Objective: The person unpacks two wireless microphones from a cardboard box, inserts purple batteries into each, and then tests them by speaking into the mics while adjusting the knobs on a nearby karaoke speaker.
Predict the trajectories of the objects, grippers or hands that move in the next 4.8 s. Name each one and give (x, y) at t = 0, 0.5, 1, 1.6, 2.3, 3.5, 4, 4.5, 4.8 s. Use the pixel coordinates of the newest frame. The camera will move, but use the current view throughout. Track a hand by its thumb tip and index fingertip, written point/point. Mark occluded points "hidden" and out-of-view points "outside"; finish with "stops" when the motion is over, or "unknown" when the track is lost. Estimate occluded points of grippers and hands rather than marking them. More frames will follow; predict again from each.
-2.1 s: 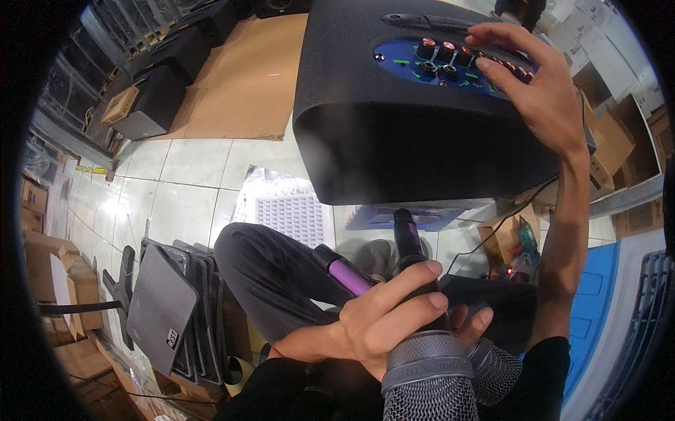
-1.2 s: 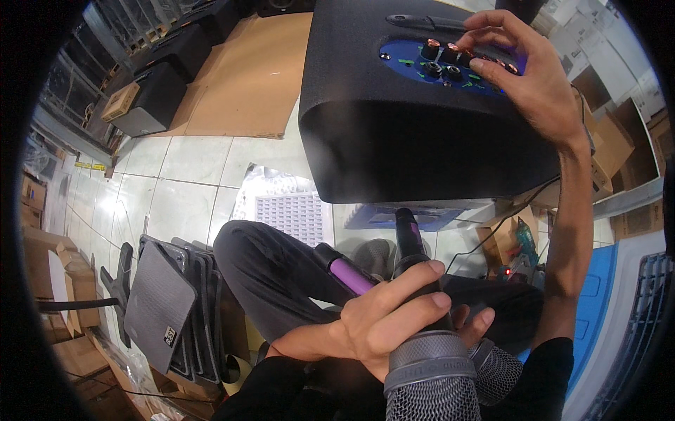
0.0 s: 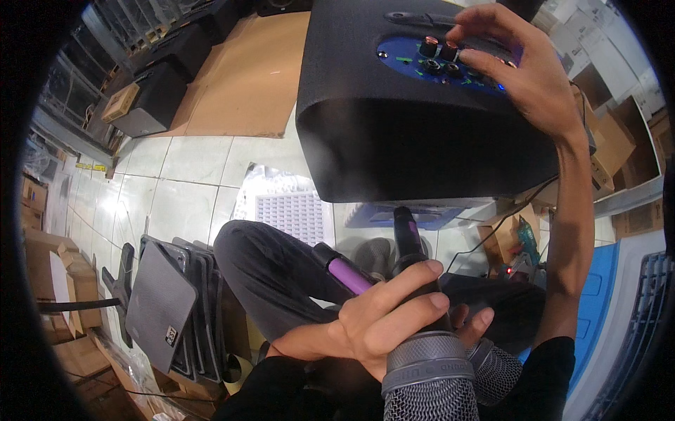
pair of black wireless microphones: (427, 333) (428, 337) (415, 314) (420, 313) (415, 330) (412, 338) (415, 331) (435, 336) (435, 330)
left hand: (481, 304)/(439, 287) (482, 306)/(449, 296) (468, 297)/(422, 276) (473, 298)/(434, 275) (468, 303)/(440, 295) (472, 306)/(433, 294) (477, 317)/(426, 293) (486, 318)/(456, 297) (485, 307)/(458, 293)
right hand: (467, 59)/(462, 26) (473, 65)/(470, 40) (469, 66)/(467, 44) (468, 64)/(467, 43) (471, 63)/(469, 44) (476, 64)/(470, 44) (531, 38)/(521, 20) (562, 92)/(555, 70) (556, 93)/(548, 71)

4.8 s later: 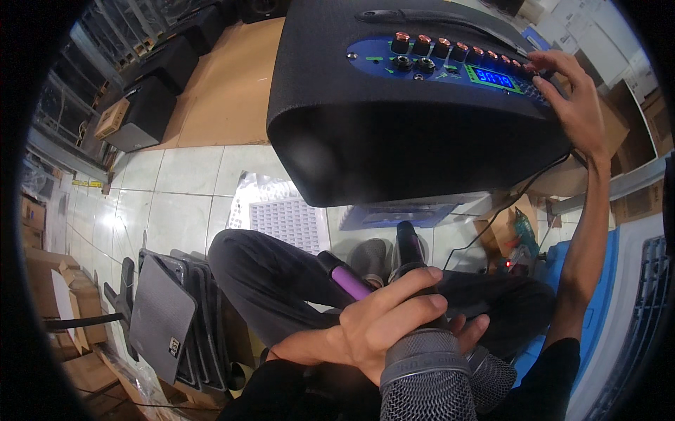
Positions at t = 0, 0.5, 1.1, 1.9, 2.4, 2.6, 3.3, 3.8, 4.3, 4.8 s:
pair of black wireless microphones: (424, 333) (424, 334) (422, 335) (402, 333) (334, 340) (333, 340) (315, 404) (312, 411) (294, 381) (288, 347)
black karaoke speaker with blue control panel: (409, 101) (409, 101) (409, 101) (409, 101) (409, 101) (409, 101) (422, 103) (421, 105) (445, 152) (444, 169)
left hand: (476, 307)/(444, 295) (477, 308)/(450, 295) (476, 309)/(449, 299) (464, 312)/(416, 288) (397, 376)/(366, 297) (395, 372)/(368, 292) outside/(334, 360) outside/(317, 372) (357, 402)/(301, 336) (351, 377)/(302, 301)
right hand: (543, 81)/(533, 59) (540, 80)/(532, 59) (541, 78)/(532, 58) (542, 81)/(533, 61) (543, 78)/(536, 59) (544, 75)/(537, 55) (275, 119)/(282, 107) (350, 182)/(343, 165) (531, 260)/(533, 251) (549, 275)/(568, 253)

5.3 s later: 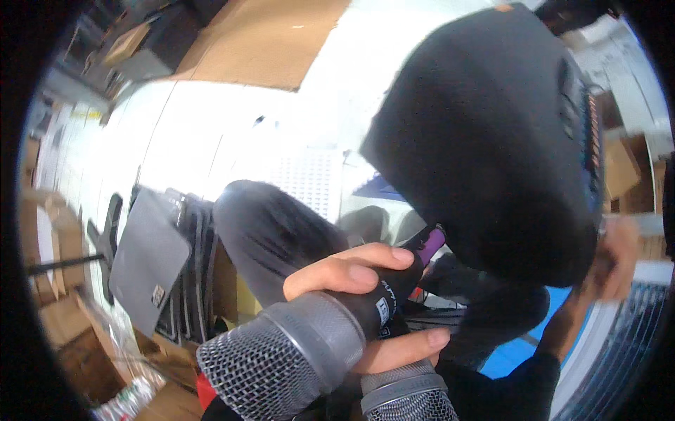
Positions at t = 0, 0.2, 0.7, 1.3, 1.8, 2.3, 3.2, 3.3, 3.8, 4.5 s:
pair of black wireless microphones: (361, 326) (397, 339) (445, 345) (462, 306) (460, 328) (461, 329) (456, 343) (463, 333) stops
left hand: (410, 361)/(408, 271) (432, 373)/(452, 288) (460, 375)/(501, 285) (480, 360)/(515, 321) (488, 329)/(464, 289) (486, 326)/(466, 292) (486, 328)/(483, 299) (485, 329)/(475, 298) (490, 330)/(484, 296) (488, 337)/(482, 291)
right hand: (609, 234)/(613, 214) (625, 131)/(621, 117) (598, 123)/(595, 108) (589, 119)/(589, 105) (590, 118)/(585, 104) (590, 118)/(584, 106) (591, 120)/(588, 107) (590, 121)/(588, 107) (592, 115)/(588, 88) (587, 111)/(586, 91)

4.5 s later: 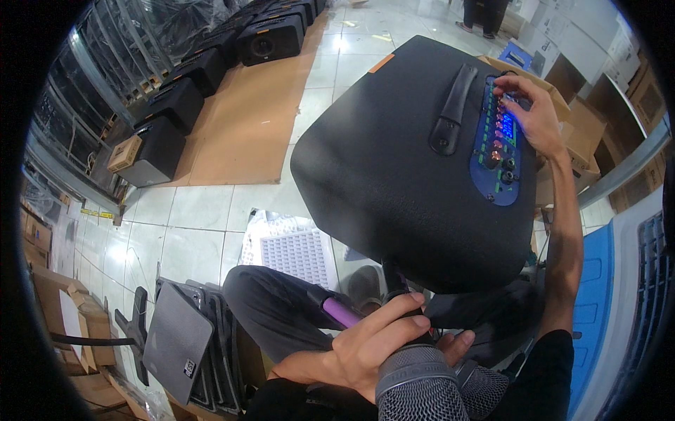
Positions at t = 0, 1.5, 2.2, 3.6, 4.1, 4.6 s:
left hand: (455, 348)/(408, 308) (459, 340)/(419, 310) (456, 347)/(408, 317) (456, 341)/(416, 309) (457, 343)/(421, 313) (455, 343)/(419, 313)

